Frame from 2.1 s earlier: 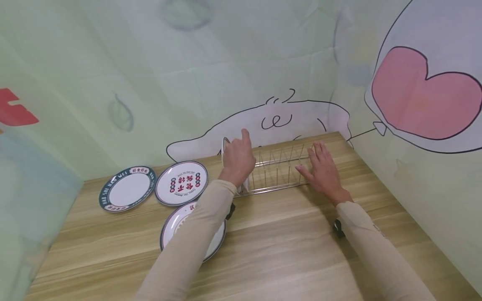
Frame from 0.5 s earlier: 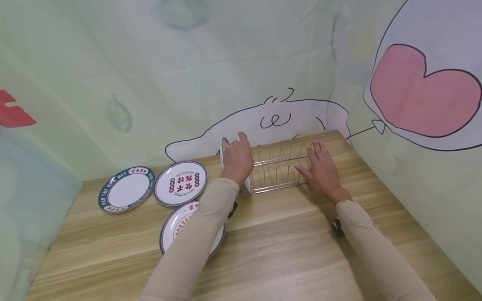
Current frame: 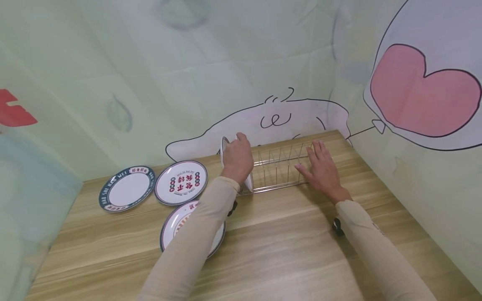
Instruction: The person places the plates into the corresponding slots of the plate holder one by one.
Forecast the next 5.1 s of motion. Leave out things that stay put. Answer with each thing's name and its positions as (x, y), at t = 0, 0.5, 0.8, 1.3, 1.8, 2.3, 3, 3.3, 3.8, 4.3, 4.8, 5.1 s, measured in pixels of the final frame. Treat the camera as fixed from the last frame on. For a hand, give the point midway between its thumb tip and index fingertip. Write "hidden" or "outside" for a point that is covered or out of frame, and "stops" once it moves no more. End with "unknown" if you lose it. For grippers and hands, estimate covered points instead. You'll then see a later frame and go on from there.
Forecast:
left hand: (232, 143) (231, 143) (230, 143) (230, 144) (232, 143) (227, 141) (176, 164) (150, 178) (119, 196) (115, 200) (107, 200) (107, 201)

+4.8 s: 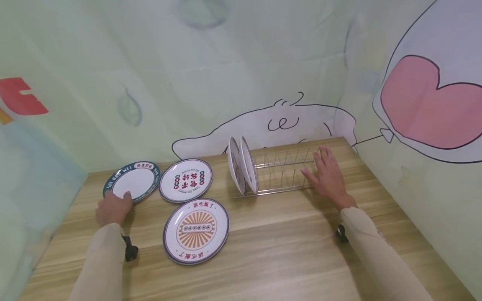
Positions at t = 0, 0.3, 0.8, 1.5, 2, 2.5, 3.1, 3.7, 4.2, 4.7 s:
white plate with teal lettered rim: (132, 182) (131, 184) (131, 185) (126, 188) (123, 189) (120, 189) (116, 190) (111, 188) (106, 183) (106, 175)
left hand: (111, 194) (111, 195) (108, 198) (104, 201) (98, 202) (96, 201) (88, 198) (80, 193) (75, 186) (72, 175)

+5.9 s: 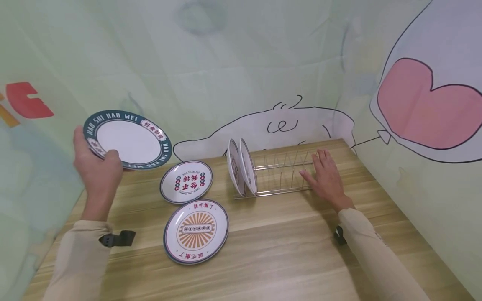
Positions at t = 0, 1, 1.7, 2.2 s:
white plate with teal lettered rim: (127, 140) (162, 123) (184, 119) (205, 119)
left hand: (87, 138) (124, 120) (148, 115) (172, 112)

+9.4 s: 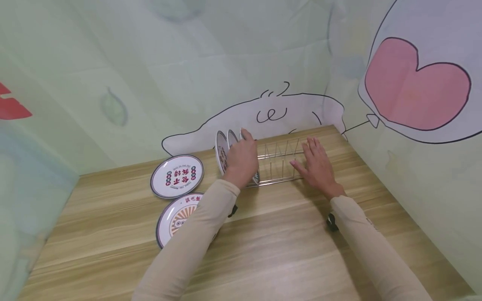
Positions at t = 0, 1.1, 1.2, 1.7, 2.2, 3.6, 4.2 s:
white plate with orange sunburst: (188, 223) (188, 223) (188, 223) (188, 223) (188, 223) (184, 226) (176, 231)
left hand: (236, 141) (206, 140) (197, 145) (168, 190) (161, 217) (160, 214) (155, 211)

